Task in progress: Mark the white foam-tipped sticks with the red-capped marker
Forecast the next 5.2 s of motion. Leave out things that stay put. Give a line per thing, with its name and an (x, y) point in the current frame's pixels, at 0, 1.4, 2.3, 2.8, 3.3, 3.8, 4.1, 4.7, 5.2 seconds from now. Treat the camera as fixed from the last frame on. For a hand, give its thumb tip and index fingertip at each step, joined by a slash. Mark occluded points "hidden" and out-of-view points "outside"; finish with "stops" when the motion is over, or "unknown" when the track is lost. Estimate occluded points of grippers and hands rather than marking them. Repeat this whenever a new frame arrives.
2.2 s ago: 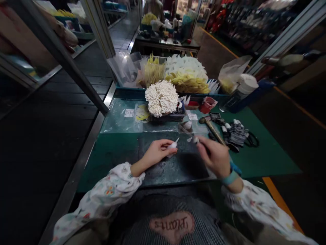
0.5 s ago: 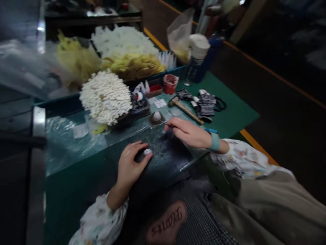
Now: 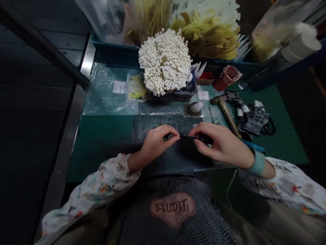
small white conical glue bottle: hidden hidden hidden hidden hidden hidden (173, 139) (176, 140) (191, 136)
black-handled knife: (190, 137) (186, 133) hidden hidden (191, 132) (206, 122) (219, 126) stops
left hand: (178, 137)/(178, 137) (179, 137)/(178, 136) (178, 135)/(180, 137) (176, 135)/(181, 135) (176, 135)/(179, 136) (177, 137)/(179, 137) (180, 141)/(180, 135) (178, 140)/(179, 137) (179, 140)/(180, 130)
right hand: (197, 140)/(191, 138) (172, 136)/(189, 132) (191, 136)/(195, 140) (189, 136)/(193, 138) (180, 137)/(191, 135) (203, 130)/(200, 125) (224, 109)/(223, 101) (207, 116)/(207, 109) (201, 133)/(198, 133)

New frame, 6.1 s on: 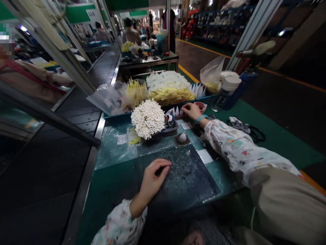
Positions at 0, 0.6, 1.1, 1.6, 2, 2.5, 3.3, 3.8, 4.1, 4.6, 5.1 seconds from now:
left hand: (168, 167)/(171, 166) (168, 167)/(171, 167) (168, 167)/(171, 167) (168, 168)/(172, 168) (169, 168)/(173, 168) (169, 168)/(173, 168) outside/(151, 240) (130, 182)/(144, 160) unknown
right hand: (182, 108)/(182, 109) (187, 155)/(188, 155) (185, 156)/(183, 155) (189, 108)/(189, 107) (183, 108)/(182, 107) (181, 107)/(182, 107) (195, 145)/(190, 139) (156, 206)/(138, 188) (179, 129)/(170, 129) (163, 117)/(164, 113) unknown

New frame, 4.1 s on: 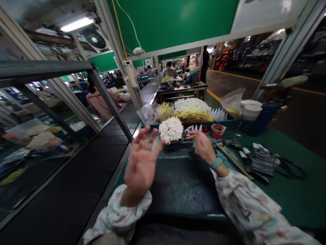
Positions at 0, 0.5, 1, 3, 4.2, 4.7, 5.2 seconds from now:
red and black marker: hidden hidden hidden (195, 124) (189, 162) (193, 165) (197, 171)
red marker cap: hidden hidden hidden (188, 124) (174, 161) hidden hidden
left hand: (134, 143)/(145, 131) (98, 131)/(94, 132) (77, 138)/(71, 142) unknown
right hand: (191, 137)/(186, 138) (183, 130)/(184, 128) unknown

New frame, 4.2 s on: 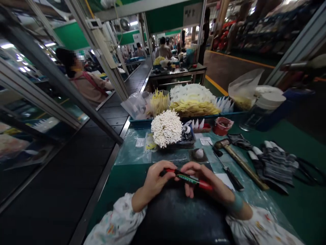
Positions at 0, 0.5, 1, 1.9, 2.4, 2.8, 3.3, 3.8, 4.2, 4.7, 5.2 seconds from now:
red and black marker: (193, 180) (196, 178) (202, 188) (232, 167) (226, 167) (224, 168) (222, 168) (220, 169) (221, 170) (225, 170) (204, 167)
red marker cap: (170, 170) hidden hidden (175, 153) stops
small bunch of white foam-tipped sticks: hidden hidden hidden hidden hidden hidden hidden (149, 122) (149, 122) (132, 122) (171, 175)
left hand: (175, 174)/(176, 171) (183, 185)/(186, 179) (188, 195)/(185, 190) (163, 157)/(164, 155) (153, 128)/(153, 125) (159, 125)/(159, 123) (152, 121)/(154, 122) (150, 119)/(151, 120) (150, 121)/(149, 121) (117, 115)/(122, 118) (178, 166)/(180, 170)
right hand: (196, 166)/(181, 170) (182, 176)/(184, 179) (184, 184)/(188, 189) (221, 157)/(218, 162) (217, 158)/(213, 162) (213, 159)/(211, 163) (210, 160)/(209, 164) (210, 160)/(208, 165) (208, 161)/(207, 167) (212, 162)/(208, 160) (192, 165)/(192, 160)

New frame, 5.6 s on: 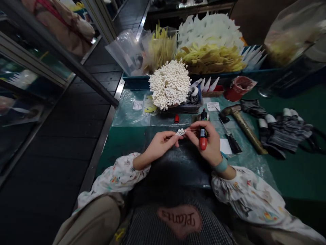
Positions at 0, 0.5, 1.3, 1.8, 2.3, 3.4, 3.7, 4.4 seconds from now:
red and black marker: (203, 131) (202, 131) (234, 132) (223, 137) (217, 139) (210, 148) (208, 150) (198, 137)
small bunch of white foam-tipped sticks: (176, 135) (177, 136) (171, 142) (166, 150) (166, 150) (164, 146) (166, 145) (164, 138)
left hand: (181, 136)/(181, 144) (180, 136)/(181, 143) (172, 143)/(176, 142) (177, 153)/(179, 159) (174, 153)/(180, 162) (168, 149)/(178, 151) (170, 148)/(178, 144) (149, 123)/(155, 122)
right hand: (186, 133)/(191, 128) (184, 133)/(192, 127) (227, 127)/(217, 114) (206, 132)/(201, 146) (203, 135)/(199, 149) unknown

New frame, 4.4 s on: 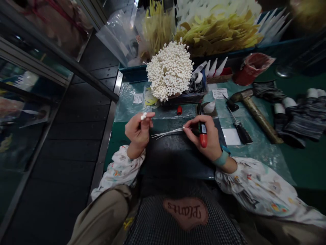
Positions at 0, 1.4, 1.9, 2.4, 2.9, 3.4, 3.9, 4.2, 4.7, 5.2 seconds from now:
red and black marker: (202, 129) (206, 123) (205, 124) (204, 126) (202, 126) (203, 126) (206, 125) stops
small bunch of white foam-tipped sticks: (166, 132) (180, 129) stops
left hand: (148, 118)/(155, 115) (184, 130)/(186, 135) (183, 132)/(181, 144) (183, 132)/(178, 145) (182, 133)/(179, 145) (184, 132)/(180, 144) (182, 130)/(183, 135) (182, 130)/(182, 138) (183, 131)/(182, 142) (182, 132)/(180, 144)

